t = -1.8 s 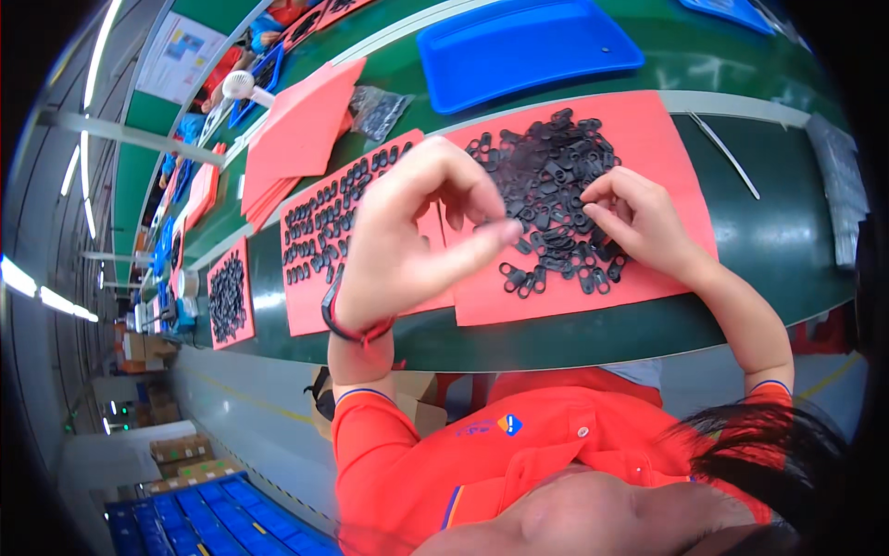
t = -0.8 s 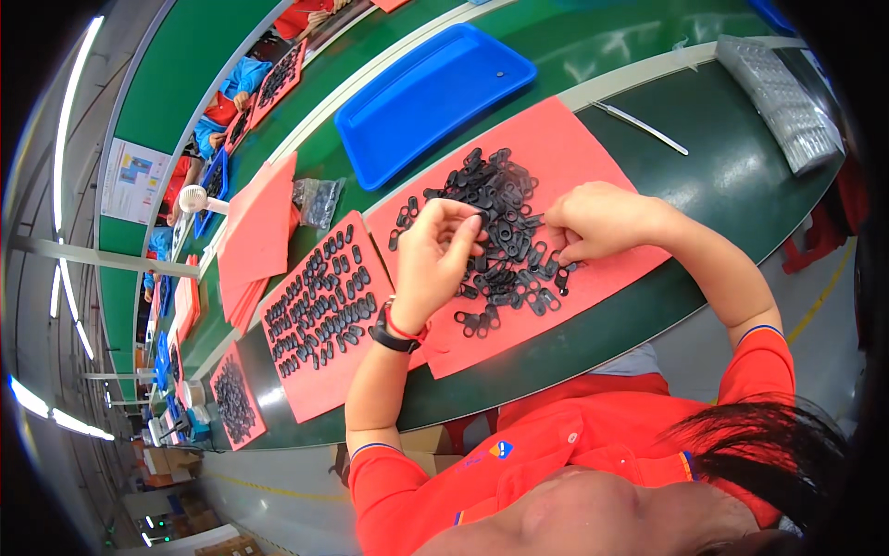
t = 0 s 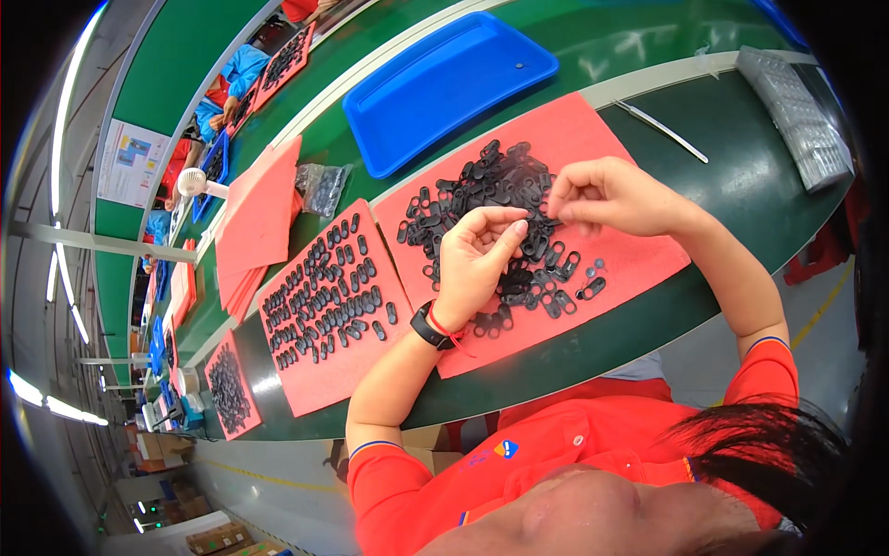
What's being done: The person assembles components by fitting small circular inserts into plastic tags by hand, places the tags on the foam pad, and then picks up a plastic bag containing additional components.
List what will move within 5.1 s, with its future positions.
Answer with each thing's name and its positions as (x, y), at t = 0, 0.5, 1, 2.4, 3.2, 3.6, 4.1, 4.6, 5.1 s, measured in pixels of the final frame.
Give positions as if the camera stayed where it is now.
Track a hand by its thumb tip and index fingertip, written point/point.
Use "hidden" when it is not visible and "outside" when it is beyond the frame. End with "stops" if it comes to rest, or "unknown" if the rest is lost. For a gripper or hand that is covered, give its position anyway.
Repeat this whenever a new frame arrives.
black plastic tag: (528, 220) (517, 219) (520, 223) (528, 225) (531, 230) (531, 231) (538, 237) stops
small circular insert: (550, 213) (537, 210) (532, 215) (534, 221) (535, 227) (534, 227) (541, 236) stops
left hand: (522, 225)/(521, 211) (510, 220)/(515, 204) (515, 228)/(516, 211) (517, 225)/(519, 210) (524, 232)/(525, 218) (523, 235)/(524, 223) (530, 240)/(534, 228) (531, 243)/(536, 231) (532, 244)/(536, 237)
right hand: (566, 216)/(562, 215) (549, 208)/(539, 200) (544, 218)/(538, 210) (547, 220)/(555, 216) (546, 228)/(559, 223) (545, 224)/(554, 219) (550, 236)/(552, 234) stops

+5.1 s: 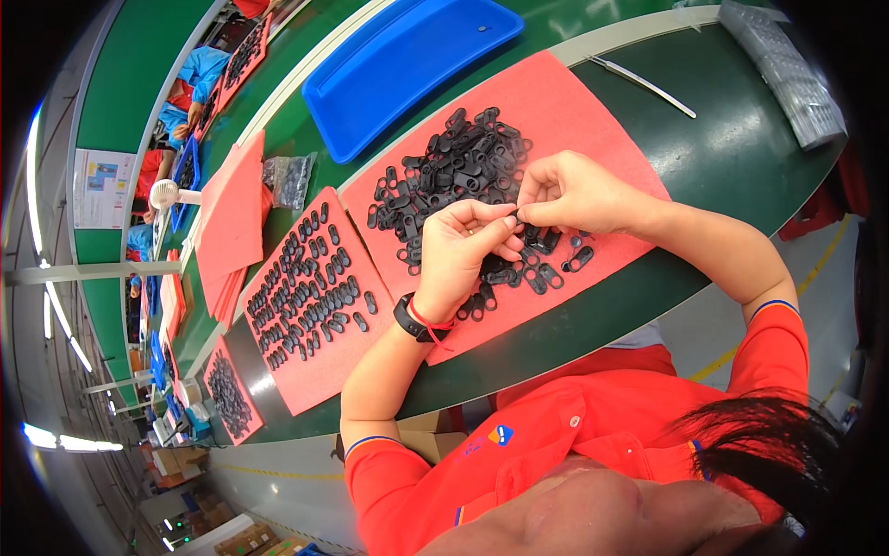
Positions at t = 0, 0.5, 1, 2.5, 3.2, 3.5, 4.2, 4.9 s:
black plastic tag: (517, 215) (518, 217) (519, 218) (516, 215) (514, 216) (513, 212) (512, 214) (345, 333)
left hand: (509, 217)/(514, 209) (512, 220)/(516, 212) (513, 221)/(516, 213) (512, 218)/(514, 208) (510, 218)/(512, 210) (503, 213)/(509, 202) (506, 214)/(508, 210) (341, 319)/(336, 311)
right hand: (528, 214)/(532, 212) (530, 216)/(533, 213) (529, 217)/(534, 214) (525, 215)/(533, 212) (524, 216)/(532, 212) (526, 210)/(529, 212) (520, 209)/(527, 208) (519, 197)/(527, 206)

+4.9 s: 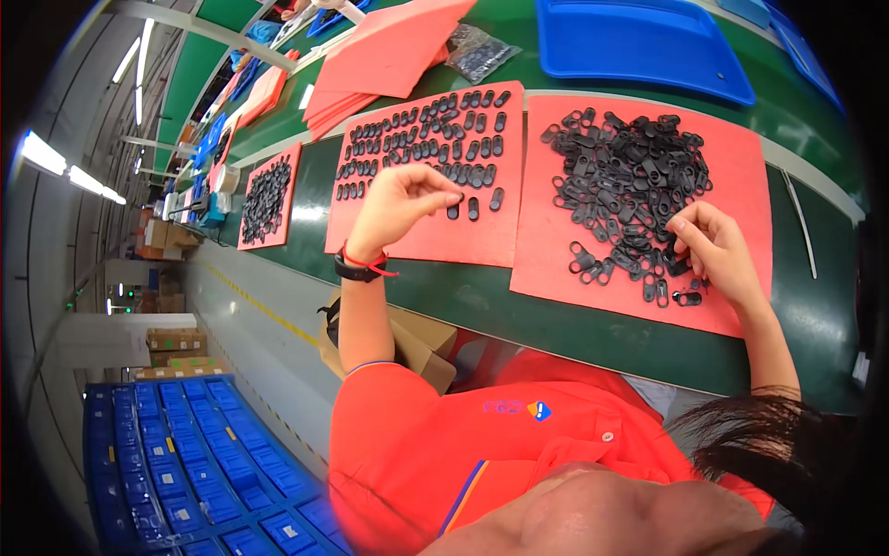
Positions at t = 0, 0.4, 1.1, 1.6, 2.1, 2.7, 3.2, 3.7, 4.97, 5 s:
black plastic tag: hidden hidden hidden hidden hidden hidden (637, 217) (645, 169) (664, 218) (665, 219)
small circular insert: hidden hidden hidden hidden hidden hidden hidden (693, 251) (672, 215) (673, 216)
left hand: (455, 194)/(455, 185) (466, 195)/(458, 189) (460, 498)/(474, 489) (605, 310)/(591, 316) (640, 207)/(644, 195) (633, 217)/(636, 207) (633, 215)/(634, 204) (643, 171)/(635, 162) (656, 216)/(665, 208) (657, 217)/(665, 209)
right hand: (678, 217)/(675, 228) (673, 241)/(677, 243) (690, 302)/(704, 286) (691, 290)/(699, 275) (692, 292)/(698, 276) (695, 287)/(700, 275) (700, 287)/(702, 274) (701, 258)/(708, 250) (682, 226)/(682, 218) (682, 226)/(682, 217)

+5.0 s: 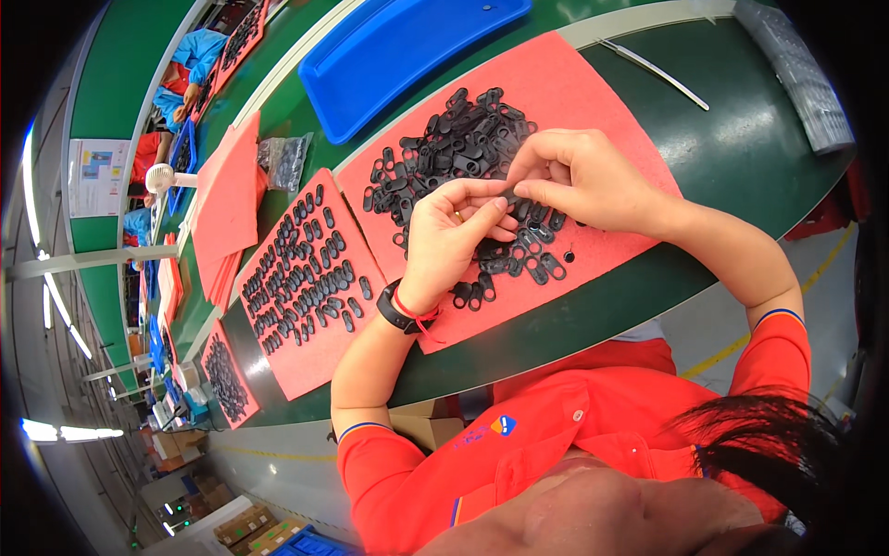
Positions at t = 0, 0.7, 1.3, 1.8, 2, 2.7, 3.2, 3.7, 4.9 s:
small circular insert: (513, 189) (513, 192) (513, 196) (515, 202) stops
left hand: (501, 200)/(507, 183) (506, 201)/(508, 189) (505, 203)/(508, 192) (506, 204)/(509, 194) (508, 206)/(510, 195) (512, 211)/(515, 202) stops
right hand: (528, 190)/(523, 181) (528, 190)/(526, 181) (525, 191)/(533, 183) (527, 203)/(529, 198) (526, 203)/(529, 200) (529, 207)/(534, 205) stops

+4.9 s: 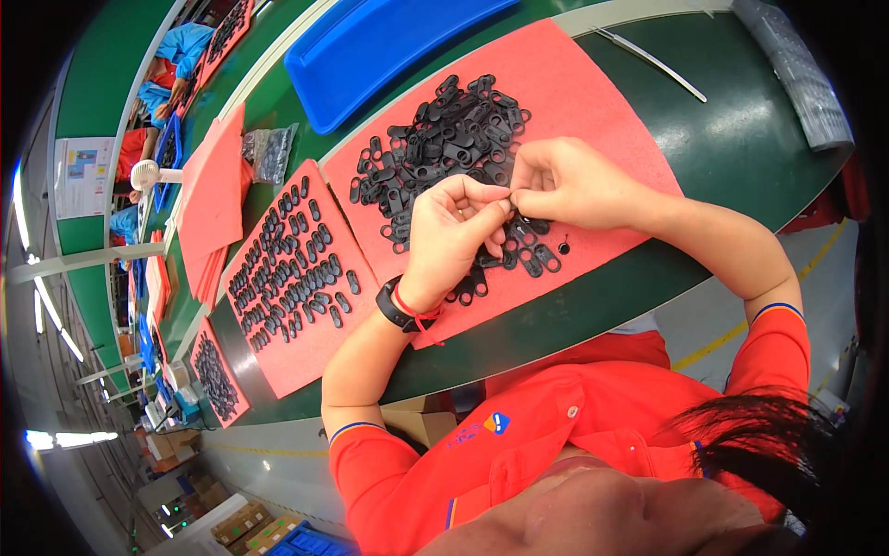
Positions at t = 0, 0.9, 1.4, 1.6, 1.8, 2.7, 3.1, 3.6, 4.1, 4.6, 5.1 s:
black plastic tag: (510, 199) (511, 198) (506, 182) (512, 187) (476, 180) (324, 336) (327, 325) stops
black plastic tag: hidden hidden hidden hidden hidden hidden hidden hidden (450, 271) (487, 224) (464, 185)
small circular insert: (511, 197) (516, 195) (509, 179) (514, 185) hidden hidden hidden hidden hidden hidden hidden
small circular insert: (564, 249) (564, 249) (564, 249) (564, 249) (564, 249) (564, 249) (564, 249) hidden hidden hidden (473, 171)
left hand: (506, 201)/(506, 197) (509, 198)/(507, 196) (500, 193)/(498, 182) (503, 196)/(503, 184) (472, 186)/(469, 173) (319, 324)/(314, 320) (320, 312)/(315, 313) (457, 289)/(431, 264) (451, 284)/(434, 270) (490, 228)/(464, 223) (463, 193)/(463, 180)
right hand: (521, 201)/(529, 192) (522, 196)/(530, 192) (518, 189)/(526, 181) (519, 193)/(527, 184) (509, 183)/(512, 171) (518, 181)/(517, 178) (517, 182)/(515, 178) (573, 252)/(566, 236) (559, 257)/(552, 238) (535, 232)/(535, 218) (489, 167)/(477, 168)

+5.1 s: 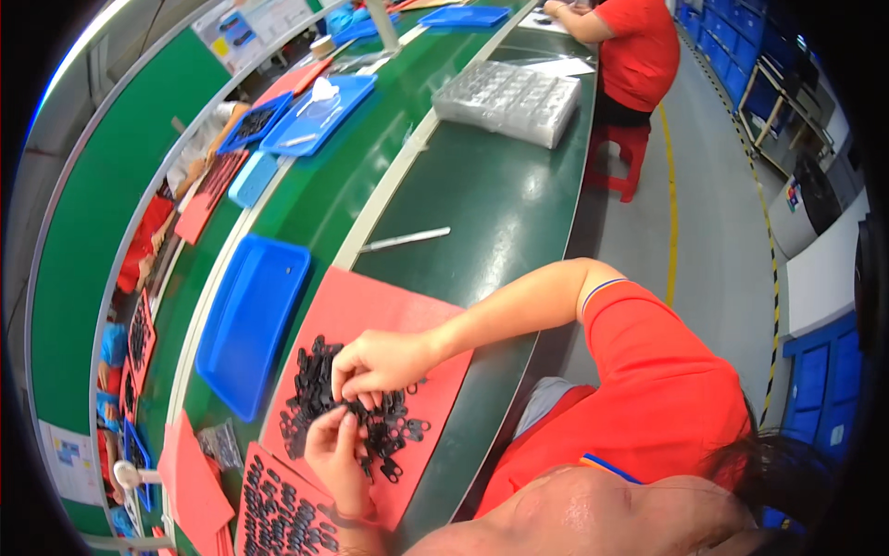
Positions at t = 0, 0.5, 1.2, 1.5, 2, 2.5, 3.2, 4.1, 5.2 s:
black plastic tag: (349, 409) (357, 394) (371, 407) (357, 399) (359, 398) (363, 398) (368, 398) (372, 401) (382, 405)
small circular insert: (343, 399) (354, 394) (364, 408) (357, 397) (358, 397) (360, 396) (366, 396) (370, 399) (381, 404)
left hand: (351, 414)/(346, 406) (356, 404)/(353, 391) (373, 406)/(365, 402) (357, 404)/(351, 392) (354, 404)/(352, 391) (362, 404)/(358, 391) (366, 403)/(363, 392) (367, 407)/(367, 398) (379, 409)/(379, 401)
right hand: (350, 392)/(346, 395) (362, 388)/(358, 384) (372, 399)/(367, 396) (367, 390)/(363, 387) (370, 392)/(366, 387) (372, 388)/(367, 383) (376, 389)/(372, 383) (379, 393)/(374, 386) (386, 400)/(391, 393)

